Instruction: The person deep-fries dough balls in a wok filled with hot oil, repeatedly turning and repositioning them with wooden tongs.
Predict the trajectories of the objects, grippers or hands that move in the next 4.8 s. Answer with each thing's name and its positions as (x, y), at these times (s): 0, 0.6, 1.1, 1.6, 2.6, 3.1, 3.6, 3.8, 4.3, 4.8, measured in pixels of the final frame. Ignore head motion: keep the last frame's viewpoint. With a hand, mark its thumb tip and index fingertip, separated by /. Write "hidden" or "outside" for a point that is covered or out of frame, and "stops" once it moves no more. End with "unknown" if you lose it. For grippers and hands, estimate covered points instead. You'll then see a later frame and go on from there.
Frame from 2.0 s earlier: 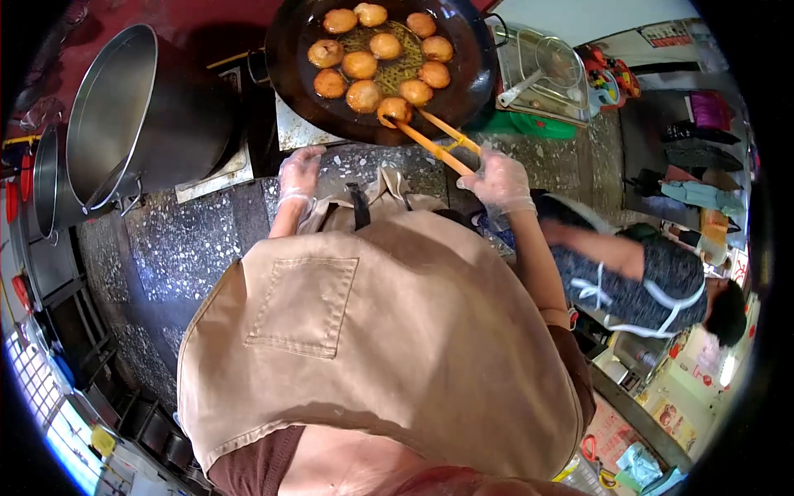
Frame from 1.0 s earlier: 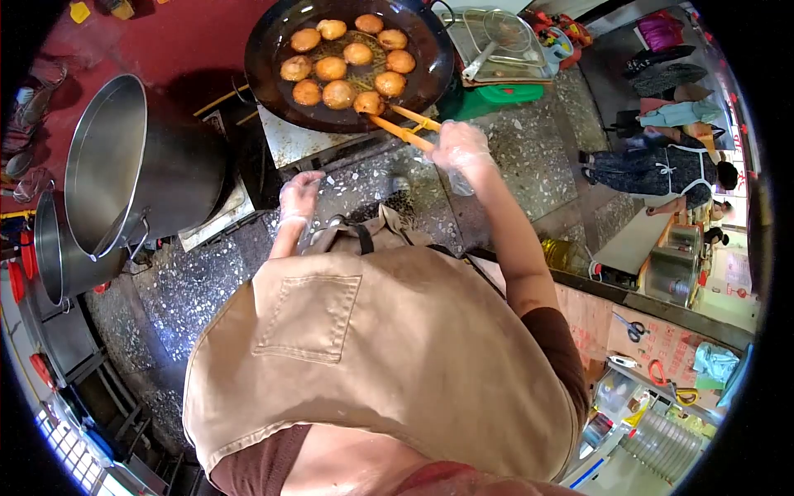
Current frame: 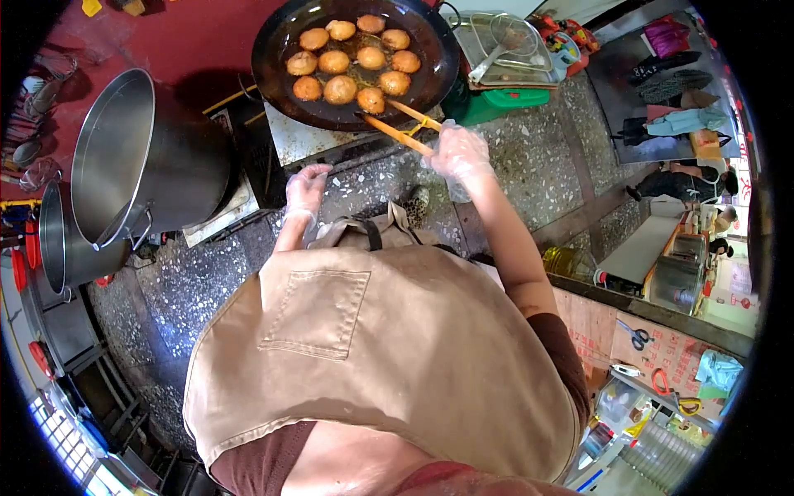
wooden tongs: (409, 128) (428, 103) (410, 84) (415, 57) (391, 33) (391, 22) (400, 25) (401, 24) (432, 2) (435, 93)
left hand: (323, 176)/(326, 168) (320, 174)/(322, 168) (313, 178)/(315, 171) (316, 161)/(318, 155) (325, 158)/(323, 153) (324, 165)/(323, 157) (327, 158)/(325, 152) (327, 154)/(326, 148) (330, 147)/(328, 143) (330, 150)/(332, 146)
right hand: (429, 159)/(446, 146) (436, 140)/(474, 107) (424, 96)/(437, 72) (434, 81)/(449, 66) (409, 37)/(406, 18) (418, 39)/(421, 24) (420, 48)/(432, 32) (413, 49)/(428, 42) (437, 33)/(440, 18) (454, 122)/(459, 108)

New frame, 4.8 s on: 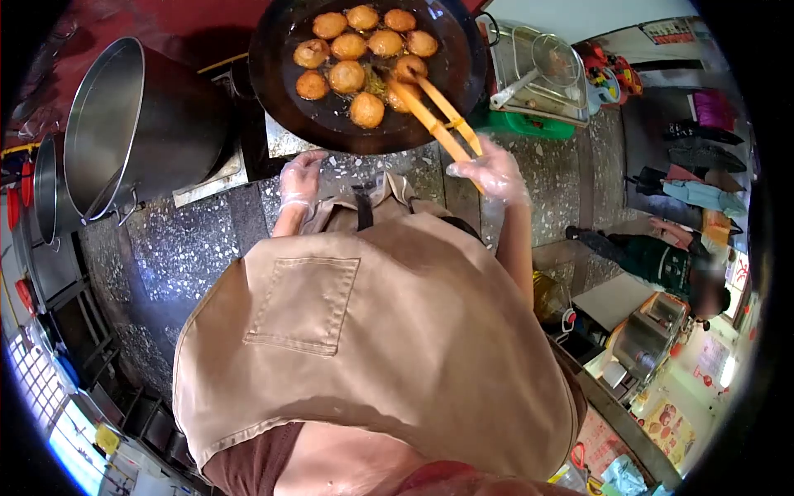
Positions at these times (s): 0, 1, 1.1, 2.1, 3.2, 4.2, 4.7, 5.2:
wooden tongs: (443, 125) (402, 143) (396, 143) (384, 91) (403, 87) (487, 66) (471, 79) (454, 111)
fried dough ball: (366, 110) (358, 107) stops
left hand: (317, 162)/(321, 156) (294, 175)/(299, 170) (294, 176)/(299, 171) (291, 169)/(293, 163) (309, 172)/(310, 166) (313, 177)/(317, 171) stops
right hand: (453, 167)/(466, 145) (426, 182)/(450, 148) (421, 181)/(444, 142) (407, 122)/(428, 80) (414, 120)/(417, 114) (453, 118)/(493, 86) (440, 136)/(485, 106) (419, 165)/(466, 139)

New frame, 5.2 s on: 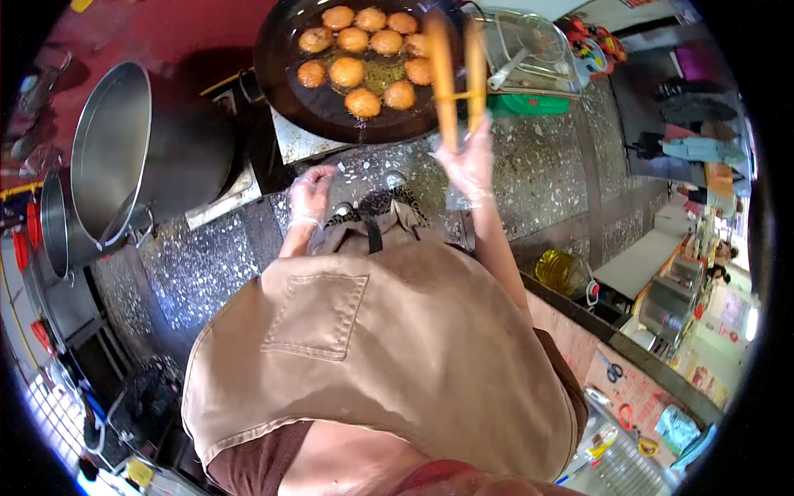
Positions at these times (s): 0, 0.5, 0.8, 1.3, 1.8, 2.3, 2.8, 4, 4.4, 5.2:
wooden tongs: (459, 93) (380, 141) (357, 116) (325, 161) (315, 153) (297, 140) (297, 135) (313, 150) stops
left hand: (329, 176)/(333, 171) (393, 188)/(406, 187) (368, 168)/(344, 150) (328, 200)/(289, 177) (301, 191)/(271, 169) (290, 189)/(255, 153) (281, 184)/(252, 144) (303, 197)/(269, 159) (316, 200)/(286, 172) (321, 199)/(286, 181)
right hand: (434, 147)/(473, 118) (366, 212)/(390, 183) (411, 242)/(451, 207) (458, 311)/(488, 294) (451, 311)/(485, 303) (396, 283)/(428, 262) (373, 274)/(395, 257) (390, 258)/(406, 233) (393, 258)/(410, 234) (386, 255)/(397, 230)

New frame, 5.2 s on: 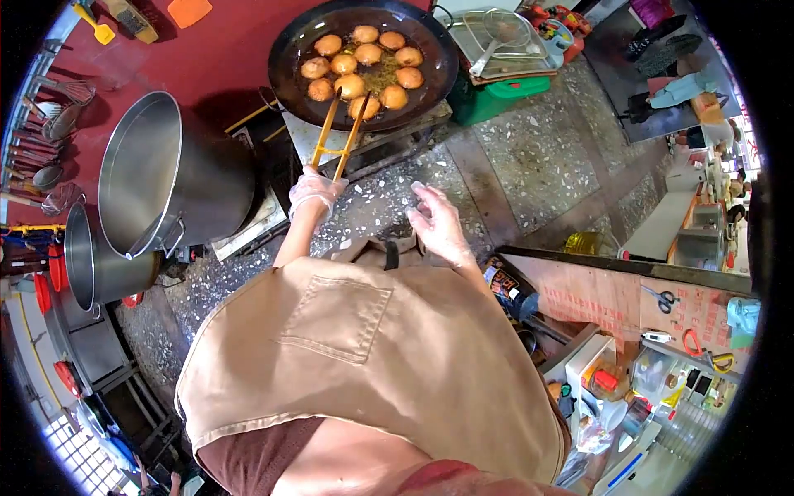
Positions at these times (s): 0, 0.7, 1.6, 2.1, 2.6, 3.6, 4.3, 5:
wooden tongs: (336, 141) (334, 144) (364, 115) (382, 90) (419, 83) (438, 73) (450, 81) (388, 100)
left hand: (344, 183)/(310, 175) (345, 184)/(311, 177) (384, 145)/(382, 152) (378, 143)/(380, 122) (296, 139)/(299, 135) (306, 150)/(301, 151) stops
right hand: (411, 213)/(417, 189) (416, 211)/(419, 187) (391, 168)/(399, 153) (352, 170)/(357, 126) (423, 117)/(456, 93) (446, 93)/(454, 99) (460, 77)/(446, 103) (411, 115)/(415, 82)

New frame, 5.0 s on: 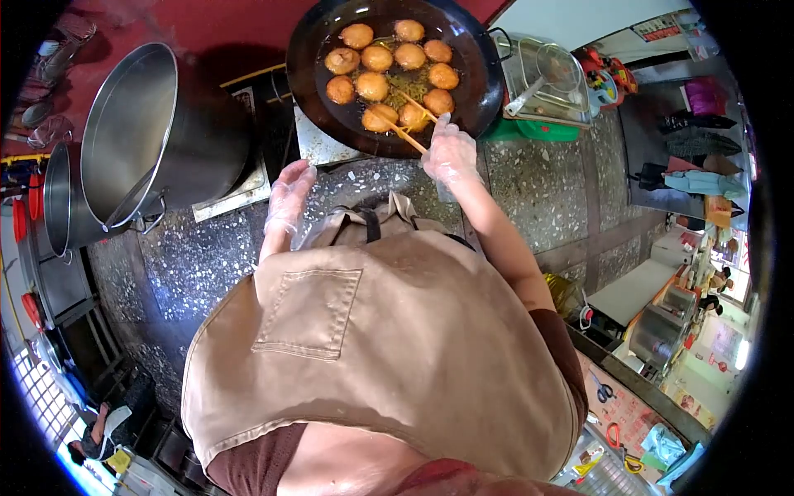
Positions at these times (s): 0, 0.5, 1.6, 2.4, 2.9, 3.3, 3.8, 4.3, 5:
wooden tongs: (413, 126) (420, 113) (491, 108) (465, 103) (462, 107) (450, 108) (468, 91) (440, 113) (417, 80)
left hand: (312, 171)/(306, 162) (308, 172)/(303, 164) (328, 169)/(321, 162) (332, 171)/(324, 163) (332, 170)/(325, 163) (333, 170)/(325, 163) (343, 164)/(338, 156) (393, 173)/(399, 167) (445, 118)/(438, 117)
right hand: (433, 151)/(449, 116) (432, 145)/(443, 142) (488, 137)/(482, 141) (456, 140)/(469, 134) (457, 152)/(470, 143) (443, 152)/(452, 140) (444, 148)/(490, 125) (407, 174)/(445, 150) (485, 139)/(488, 133)

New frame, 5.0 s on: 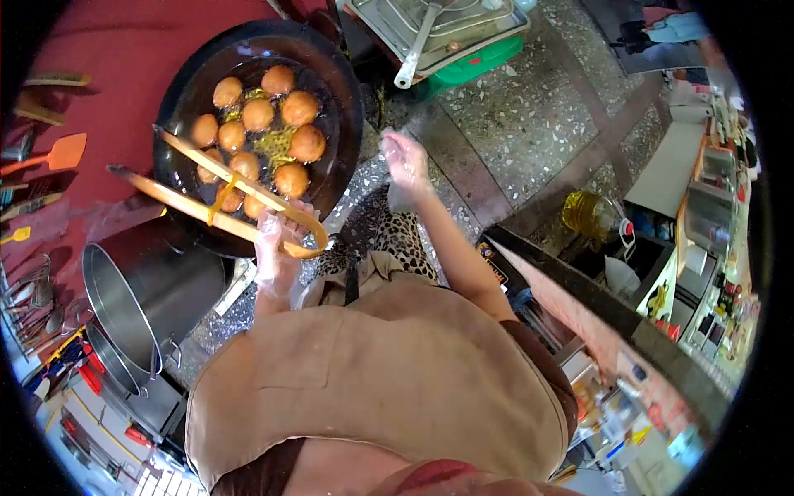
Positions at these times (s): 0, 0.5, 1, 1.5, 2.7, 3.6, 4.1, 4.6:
wooden tongs: (226, 198) (245, 180) (245, 169) (227, 204) (210, 346) (230, 353) (231, 338) (258, 295)
left hand: (271, 219)/(284, 198) (305, 192)/(293, 179) (301, 183)/(295, 173) (271, 247)/(284, 207) (262, 365)/(267, 344) (285, 373)/(285, 348) (286, 363)/(288, 340) (310, 335)/(311, 324)
right hand: (380, 148)/(381, 136) (371, 99)/(369, 99) (373, 106)/(373, 107) (451, 143)/(442, 150) (277, 386)/(279, 398) (368, 220)/(340, 256) (257, 353)/(281, 333) (282, 477)/(260, 483)

